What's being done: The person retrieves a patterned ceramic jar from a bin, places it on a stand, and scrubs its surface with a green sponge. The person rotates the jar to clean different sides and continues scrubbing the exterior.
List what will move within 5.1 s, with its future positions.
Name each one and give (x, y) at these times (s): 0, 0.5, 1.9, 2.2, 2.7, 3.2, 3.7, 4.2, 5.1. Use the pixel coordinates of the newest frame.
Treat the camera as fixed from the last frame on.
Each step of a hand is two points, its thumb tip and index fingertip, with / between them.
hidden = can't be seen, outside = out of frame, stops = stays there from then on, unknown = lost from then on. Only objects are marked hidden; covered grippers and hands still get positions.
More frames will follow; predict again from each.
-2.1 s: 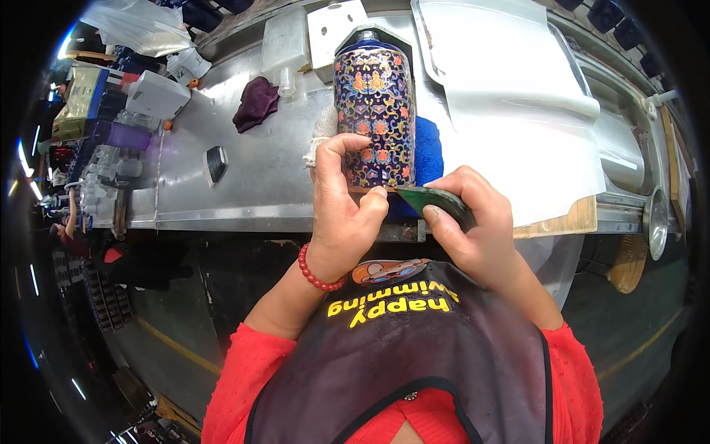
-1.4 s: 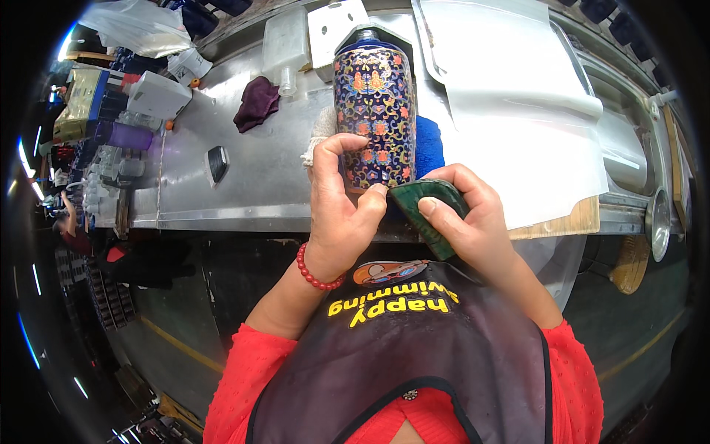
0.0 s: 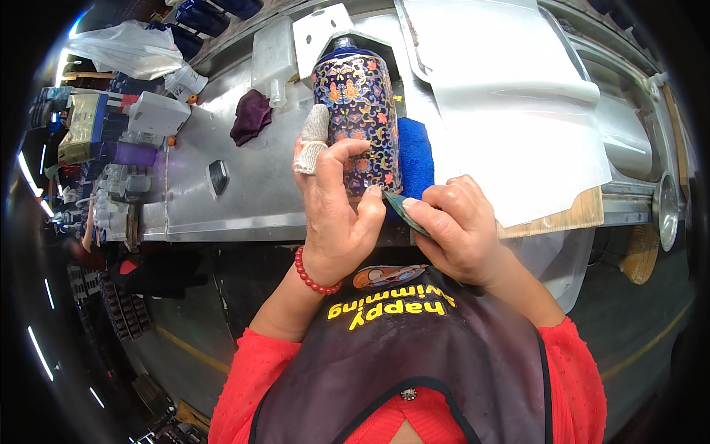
flat green scraper sponge: (410, 213) (407, 212) (426, 215) (422, 216) (421, 192) (418, 187) (415, 182) (437, 192) (425, 193)
left hand: (367, 193)/(362, 148) (363, 187)/(359, 144) (358, 198)/(345, 159) (357, 193)/(345, 156) (349, 187)/(342, 156) (352, 190)/(346, 162) (366, 187)/(343, 154) (386, 194)/(347, 152) (361, 195)/(334, 152)
right hand: (420, 224)/(408, 206) (419, 229)/(406, 206) (420, 205)/(418, 194) (418, 215)/(417, 197) (414, 186)/(413, 169) (410, 186)/(408, 169) (409, 178)/(407, 160) (445, 201)/(424, 175) (425, 219)/(386, 193)

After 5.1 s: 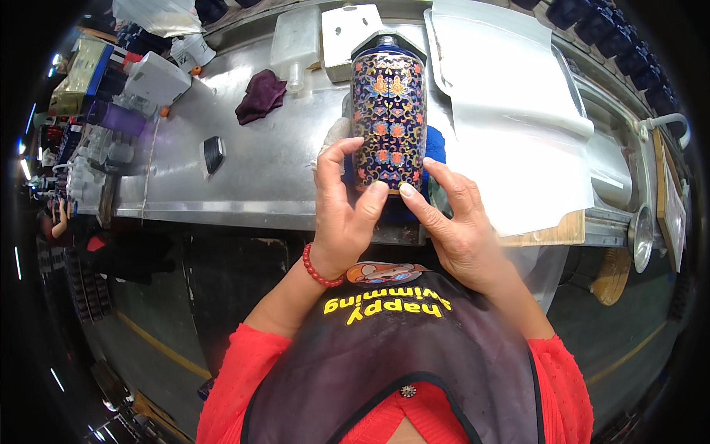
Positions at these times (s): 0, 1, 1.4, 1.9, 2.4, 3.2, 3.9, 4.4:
flat green scraper sponge: (438, 195) (440, 183) (436, 176) (436, 171) (436, 170) (438, 162) (439, 137) (440, 133)
left hand: (377, 189)/(356, 143) (389, 198)/(354, 132) (404, 220)/(371, 143) (406, 220)/(369, 142) (406, 221)/(375, 146) (403, 217)/(374, 141) (398, 198)/(369, 119) (399, 199)/(374, 118)
right hand: (432, 221)/(404, 190) (432, 211)/(406, 176) (430, 205)/(402, 166) (429, 197)/(401, 155) (430, 196)/(403, 152) (431, 189)/(402, 140) (439, 166)/(403, 115) (434, 160)/(403, 110)

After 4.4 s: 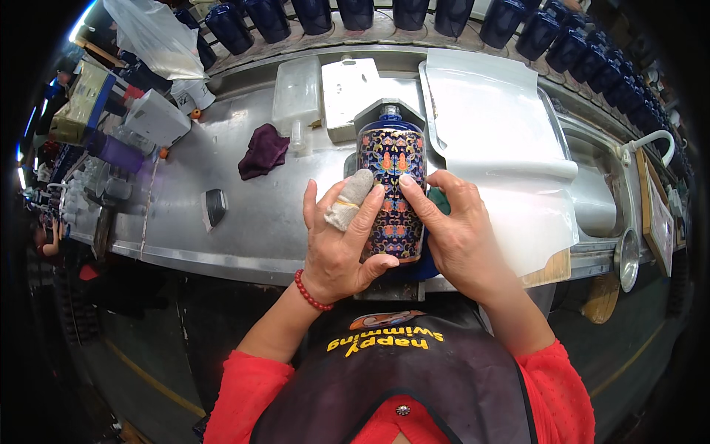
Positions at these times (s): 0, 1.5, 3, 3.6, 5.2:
flat green scraper sponge: (438, 201) (438, 201) (446, 177) (439, 155) (436, 152)
left hand: (402, 265)/(378, 188) (404, 257)/(381, 181) (411, 269)/(400, 200) (405, 211)/(384, 140) (406, 199)/(384, 134)
right hand: (432, 224)/(406, 182) (434, 226)/(406, 187) (437, 191)/(411, 155) (437, 176)/(407, 135) (434, 174)/(405, 135)

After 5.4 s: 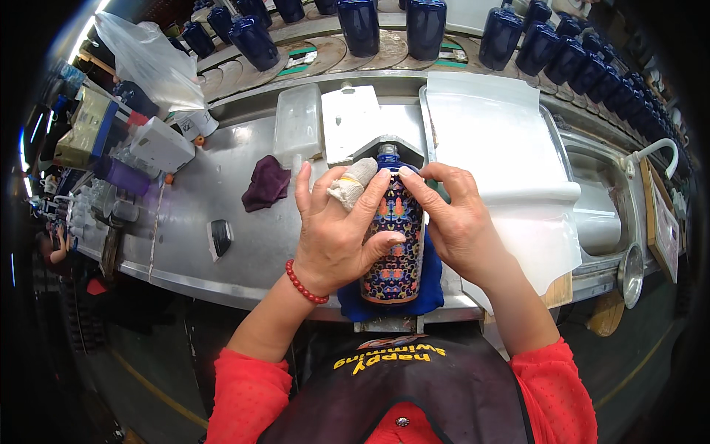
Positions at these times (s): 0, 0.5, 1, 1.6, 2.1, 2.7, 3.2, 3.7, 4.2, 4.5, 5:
flat green scraper sponge: (435, 191) (438, 192) (435, 209) (438, 228) (434, 240) (437, 265) (438, 286) (436, 292) (414, 278) (400, 290) (401, 259)
left hand: (406, 240)/(384, 174) (404, 248)/(378, 174) (405, 271)/(377, 191) (405, 291)/(376, 207) (404, 300)/(377, 222) (394, 324)/(374, 248) (391, 331)/(377, 271) (392, 330)/(379, 275) (397, 322)/(397, 290) stops
right hand: (435, 213)/(404, 175) (437, 212)/(407, 174) (429, 231)/(402, 197) (433, 250)/(403, 215) (425, 265)/(402, 229) (427, 283)/(402, 252) (433, 302)/(403, 281) (432, 307)/(400, 292) (420, 273)/(417, 254) (401, 278)/(394, 265) (406, 246)/(403, 222)

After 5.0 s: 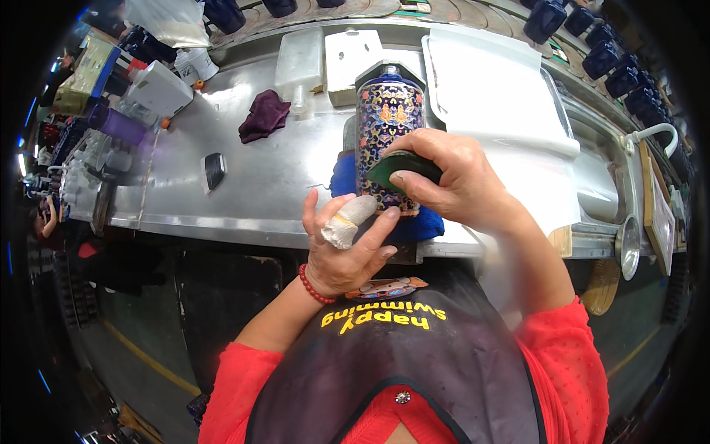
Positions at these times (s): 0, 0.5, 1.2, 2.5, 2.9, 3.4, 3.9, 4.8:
flat green scraper sponge: (402, 172) (427, 204) (437, 212) (403, 236) (417, 213) (423, 212) (417, 214) (437, 204)
left hand: (393, 246)/(392, 212) (394, 218)/(363, 160) (400, 254)/(402, 214) (386, 215)/(379, 167) (390, 218)/(363, 163) (392, 220)/(358, 158) (391, 216)/(354, 157) (374, 242)/(374, 214)
right hand: (407, 159)/(404, 133) (430, 237)/(428, 223) (433, 205)/(437, 196) (421, 237)/(409, 229) (426, 240)/(424, 228) (426, 239)/(425, 228) (427, 238)/(427, 227) (429, 194)/(438, 195)

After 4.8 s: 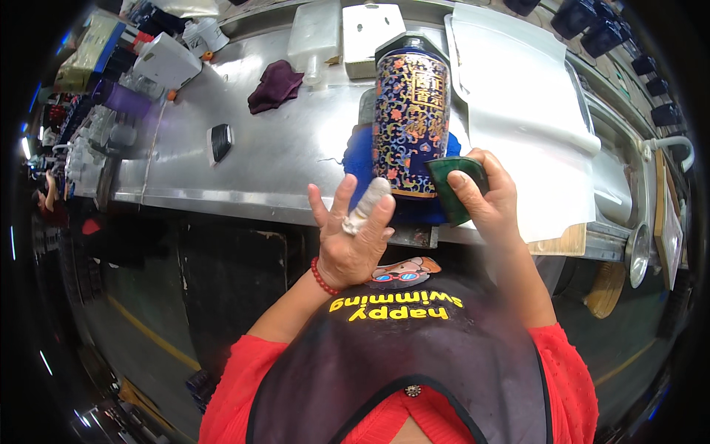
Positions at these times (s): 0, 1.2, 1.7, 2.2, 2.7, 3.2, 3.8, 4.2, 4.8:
flat green scraper sponge: (456, 186) (498, 185) (454, 191) (452, 191) (451, 192) (451, 193) (452, 193) (460, 192) hidden
left hand: (387, 223)/(389, 193) (401, 201)/(429, 185) (396, 203)/(401, 164) (387, 204)/(409, 180) (396, 224)/(401, 189) (412, 241)/(412, 184) (417, 184)/(419, 100) (388, 88)/(406, 50) (419, 125)/(409, 65)
right hand: (449, 175)/(457, 177) (480, 190)/(492, 182) (448, 181)/(453, 182) (447, 180)/(452, 182) (447, 180)/(452, 182) (446, 182)/(450, 181) (448, 186)/(454, 185) (458, 187)/(463, 183) (464, 120)/(440, 68)

